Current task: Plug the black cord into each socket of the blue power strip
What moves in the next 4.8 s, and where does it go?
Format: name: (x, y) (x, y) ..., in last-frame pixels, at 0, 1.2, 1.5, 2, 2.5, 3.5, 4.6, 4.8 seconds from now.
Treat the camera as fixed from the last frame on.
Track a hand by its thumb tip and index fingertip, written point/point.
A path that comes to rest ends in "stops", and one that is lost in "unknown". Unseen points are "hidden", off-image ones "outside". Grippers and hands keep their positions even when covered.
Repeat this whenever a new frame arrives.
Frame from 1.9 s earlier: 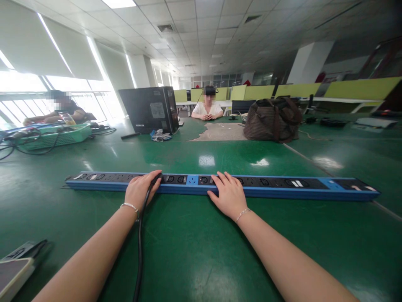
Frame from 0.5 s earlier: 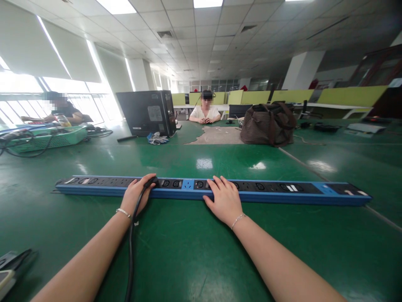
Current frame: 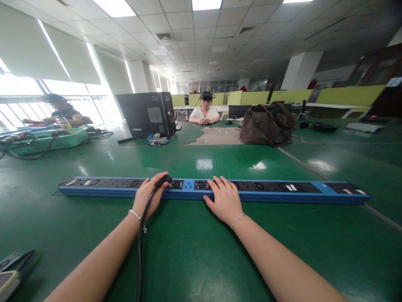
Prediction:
black power cord with plug: (141, 231) (171, 233) (171, 233) (173, 232) (174, 233) (177, 232) (227, 238) (223, 238)
left hand: (166, 182)/(166, 174) (191, 188)/(191, 178) (192, 191)/(191, 177) (181, 191)/(183, 177) (183, 189)/(185, 180) (185, 193)/(187, 179) (193, 194)/(187, 178) (193, 194)/(187, 178)
right hand: (206, 196)/(208, 182) (206, 196)/(208, 182) (206, 195)/(207, 180) (183, 191)/(183, 183) (185, 189)/(184, 184) (190, 186)/(185, 182) (223, 181)/(220, 175) (221, 181)/(218, 175)

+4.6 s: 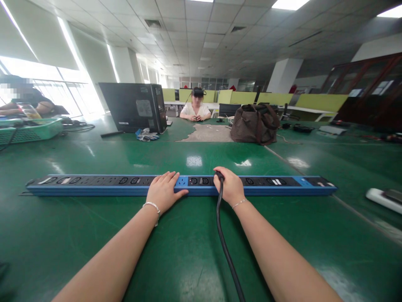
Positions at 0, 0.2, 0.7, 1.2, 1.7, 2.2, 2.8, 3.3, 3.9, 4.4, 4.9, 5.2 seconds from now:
left hand: (186, 190)/(179, 174) (186, 190)/(180, 174) (186, 190)/(179, 174) (186, 190)/(179, 174) (186, 190)/(178, 174) (199, 189)/(191, 174) stops

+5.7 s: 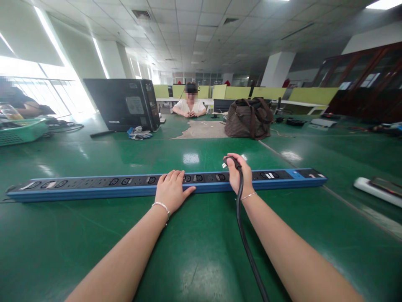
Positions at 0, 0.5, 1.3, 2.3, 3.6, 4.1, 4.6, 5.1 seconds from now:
black power cord with plug: (239, 220) (281, 227) (274, 231) (275, 231) (318, 227) stops
right hand: (228, 157)/(227, 155) (259, 165)/(255, 164) (254, 173)/(249, 169) (253, 172)/(252, 168) (293, 165)/(287, 167) (288, 166)/(285, 167) unknown

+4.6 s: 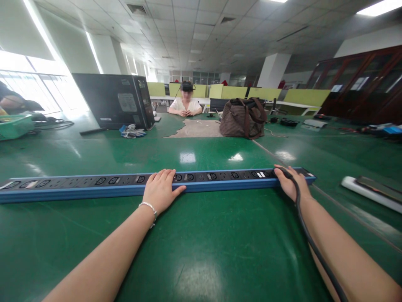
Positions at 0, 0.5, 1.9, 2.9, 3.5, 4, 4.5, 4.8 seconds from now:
black power cord with plug: (306, 225) (305, 226) (332, 219) (313, 225) (313, 224) (312, 221) (331, 219) (315, 222)

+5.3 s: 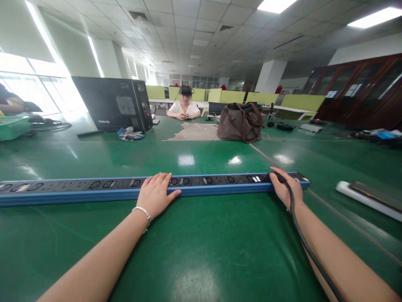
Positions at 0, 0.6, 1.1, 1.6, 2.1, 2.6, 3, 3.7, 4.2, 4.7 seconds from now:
black power cord with plug: (297, 227) (301, 228) (297, 230) (297, 227) (298, 227) (315, 224) (281, 229) (271, 229) (272, 228) (268, 228)
right hand: (272, 174)/(271, 168) (272, 175)/(271, 170) (272, 176)/(271, 170) (273, 175)/(271, 173) (273, 175)/(272, 174) (291, 167)/(287, 165) (250, 170)/(247, 166) (245, 173)/(244, 168) stops

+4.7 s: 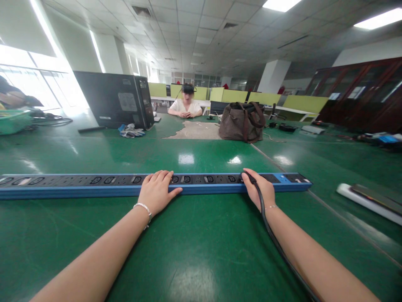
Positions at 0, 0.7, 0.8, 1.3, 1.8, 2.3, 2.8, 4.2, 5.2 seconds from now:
black power cord with plug: (268, 228) (263, 226) (262, 225) (261, 230) (262, 227) (263, 231) (271, 232) (207, 232) (204, 232)
right hand: (244, 174)/(243, 170) (244, 177)/(243, 170) (243, 177)/(243, 170) (243, 177)/(244, 171) (243, 177)/(245, 172) (245, 175)/(245, 172) (253, 173)/(254, 167) (196, 173)/(197, 168) (197, 179)/(199, 172)

